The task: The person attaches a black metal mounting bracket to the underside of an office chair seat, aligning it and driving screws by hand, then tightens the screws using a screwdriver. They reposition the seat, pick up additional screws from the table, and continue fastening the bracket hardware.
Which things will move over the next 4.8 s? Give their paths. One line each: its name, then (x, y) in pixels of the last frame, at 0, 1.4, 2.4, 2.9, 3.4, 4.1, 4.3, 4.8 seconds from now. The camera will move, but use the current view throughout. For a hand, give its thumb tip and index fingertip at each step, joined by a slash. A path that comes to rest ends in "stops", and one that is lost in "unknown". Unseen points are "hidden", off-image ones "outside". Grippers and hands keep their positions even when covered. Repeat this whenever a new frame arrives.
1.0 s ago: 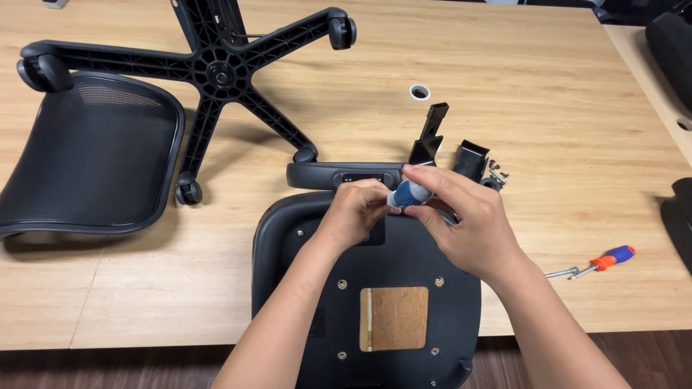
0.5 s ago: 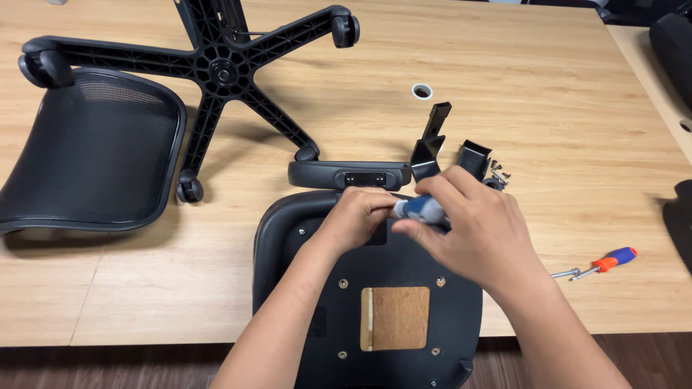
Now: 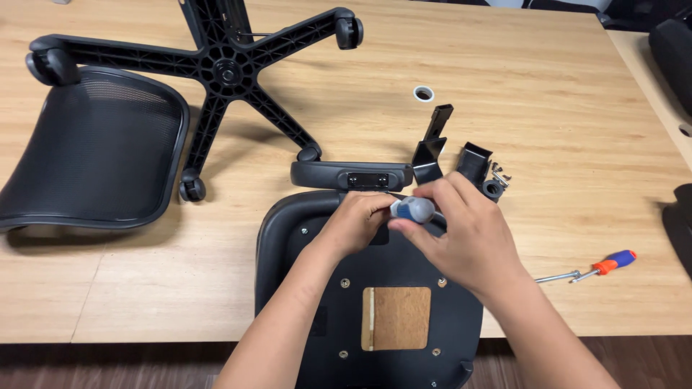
blue and grey screwdriver: (411, 210) (407, 213) (528, 273) (519, 277) stops
black chair seat with armrests: (370, 296) (370, 296) (370, 296) (370, 296) (370, 296) (367, 300) (361, 303) (358, 305)
left hand: (391, 213)/(402, 203) (374, 207)/(379, 194) (365, 216)/(322, 201) (365, 214)/(322, 205) (342, 229)/(318, 191) (304, 223)/(279, 197) (286, 234)/(259, 207) (261, 281)/(222, 272)
right hand: (403, 220)/(421, 192) (396, 222)/(420, 188) (522, 246)/(532, 242) (512, 215)/(524, 209) (401, 216)/(412, 194) (453, 247)/(456, 245) (448, 239)/(453, 241) (403, 206)/(415, 192)

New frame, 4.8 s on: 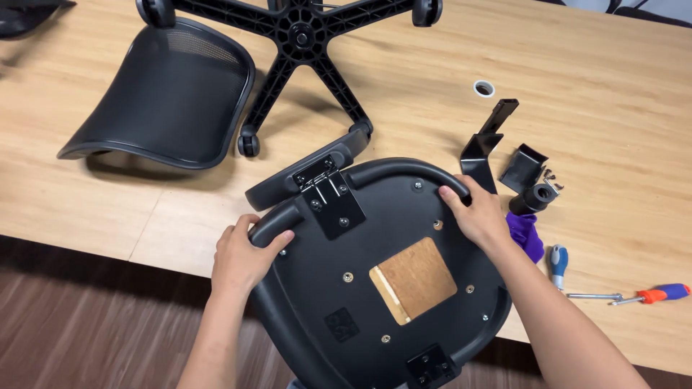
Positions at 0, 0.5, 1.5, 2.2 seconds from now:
black chair seat with armrests: (382, 276) (387, 271) (401, 234) (404, 225)
left hand: (294, 235)/(260, 222) (283, 195)/(247, 182) (309, 182)/(297, 170) (304, 165)/(292, 161)
right hand: (441, 188)/(453, 178) (452, 168)/(471, 168) (511, 152)/(520, 171) (513, 139)/(528, 161)

